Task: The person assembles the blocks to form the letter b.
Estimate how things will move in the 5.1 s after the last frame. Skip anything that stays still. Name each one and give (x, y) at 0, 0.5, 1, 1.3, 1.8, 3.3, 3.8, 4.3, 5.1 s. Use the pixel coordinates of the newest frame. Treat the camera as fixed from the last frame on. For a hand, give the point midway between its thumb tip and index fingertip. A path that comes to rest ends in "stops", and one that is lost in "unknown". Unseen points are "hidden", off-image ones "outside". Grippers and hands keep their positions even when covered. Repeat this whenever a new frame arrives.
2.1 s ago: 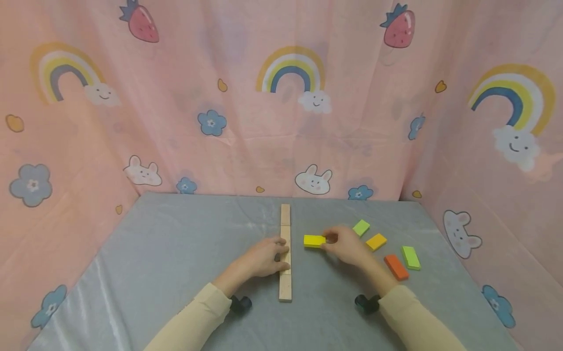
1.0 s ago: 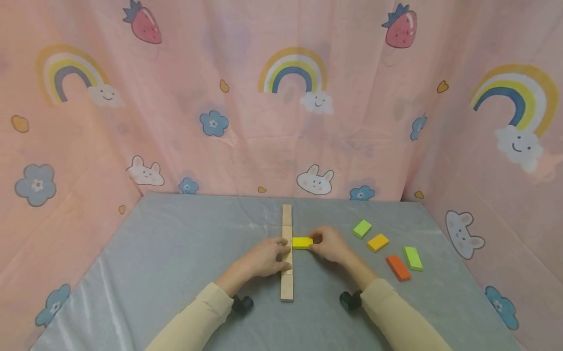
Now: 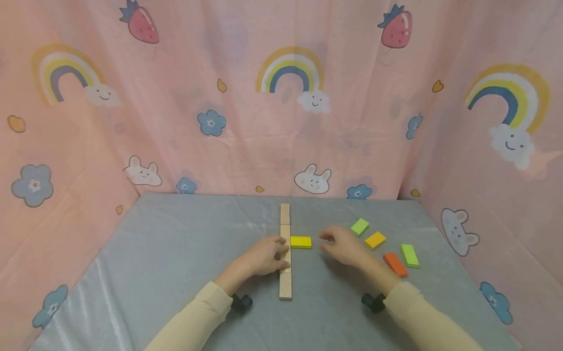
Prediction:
orange-yellow block: (375, 240) (375, 240) (375, 240) (375, 240) (373, 241) (367, 245) (354, 247) (340, 247) (323, 243)
right hand: (327, 241) (349, 246) (378, 247) (387, 242) (382, 239) (377, 249) (364, 248) (351, 246) (334, 244)

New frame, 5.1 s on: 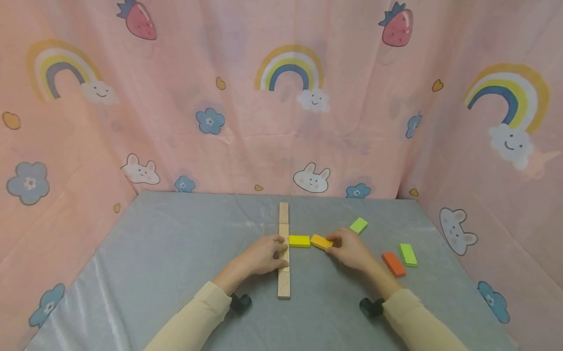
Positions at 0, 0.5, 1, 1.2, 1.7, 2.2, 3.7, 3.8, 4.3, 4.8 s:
red block: (394, 263) (394, 263) (394, 263) (394, 263) (394, 263) (394, 263) (392, 263) (391, 263) (384, 265) (366, 266)
right hand: (333, 244) (333, 247) (332, 248) (332, 249) (337, 248) (352, 255) (393, 263) (393, 264) (386, 265) (369, 265)

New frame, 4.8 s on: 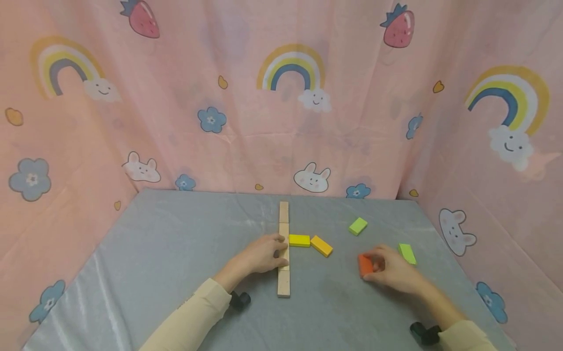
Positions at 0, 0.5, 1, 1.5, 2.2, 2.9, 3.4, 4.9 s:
red block: (366, 265) (349, 264) (339, 263) stops
green block: (407, 253) (407, 253) (407, 253) (407, 253) (407, 253) (407, 253) (406, 253) (397, 260)
right hand: (368, 265) (352, 263) (341, 263) (341, 263) (368, 263) (399, 254) (408, 253) (401, 259)

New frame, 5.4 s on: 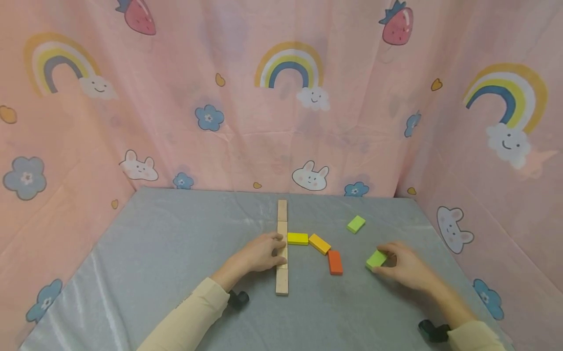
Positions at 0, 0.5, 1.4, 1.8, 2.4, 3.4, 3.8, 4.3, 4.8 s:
green block: (376, 260) (359, 262) (333, 272) (327, 277) (323, 280) stops
right hand: (380, 257) (362, 260) (337, 271) (331, 276) (327, 281) (328, 282) (330, 280) (346, 262) (358, 242)

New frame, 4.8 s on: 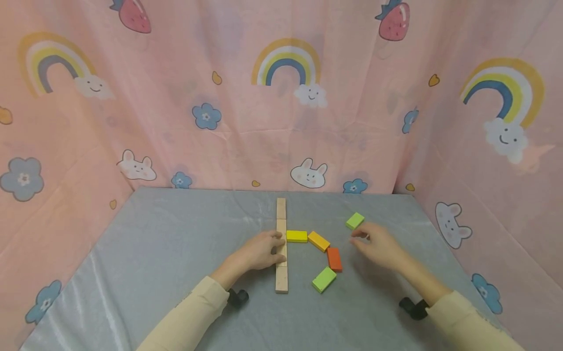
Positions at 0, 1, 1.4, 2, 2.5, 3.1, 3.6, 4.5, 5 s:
green block: (355, 220) (354, 221) (354, 223) (354, 224) (354, 229) (352, 238) (349, 241) (336, 251) (325, 258)
right hand: (357, 239) (361, 214) (358, 217) (363, 224) (363, 228) (362, 237) (359, 240) (346, 251) (336, 258)

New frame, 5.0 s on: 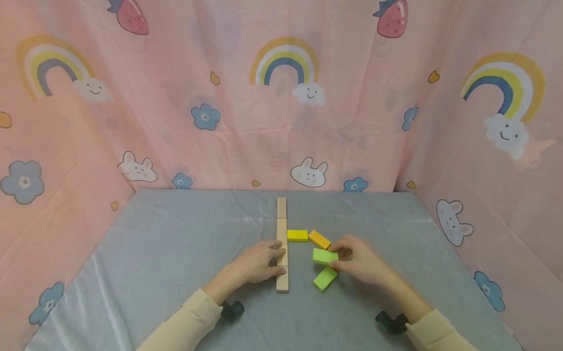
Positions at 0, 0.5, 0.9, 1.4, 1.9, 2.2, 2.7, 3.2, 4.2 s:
green block: (325, 257) (312, 268) (304, 275) (302, 279) (302, 279) (302, 278) (301, 281) stops
right hand: (336, 257) (322, 267) (314, 275) (312, 279) (312, 279) (311, 278) (311, 280) (312, 285) (328, 270)

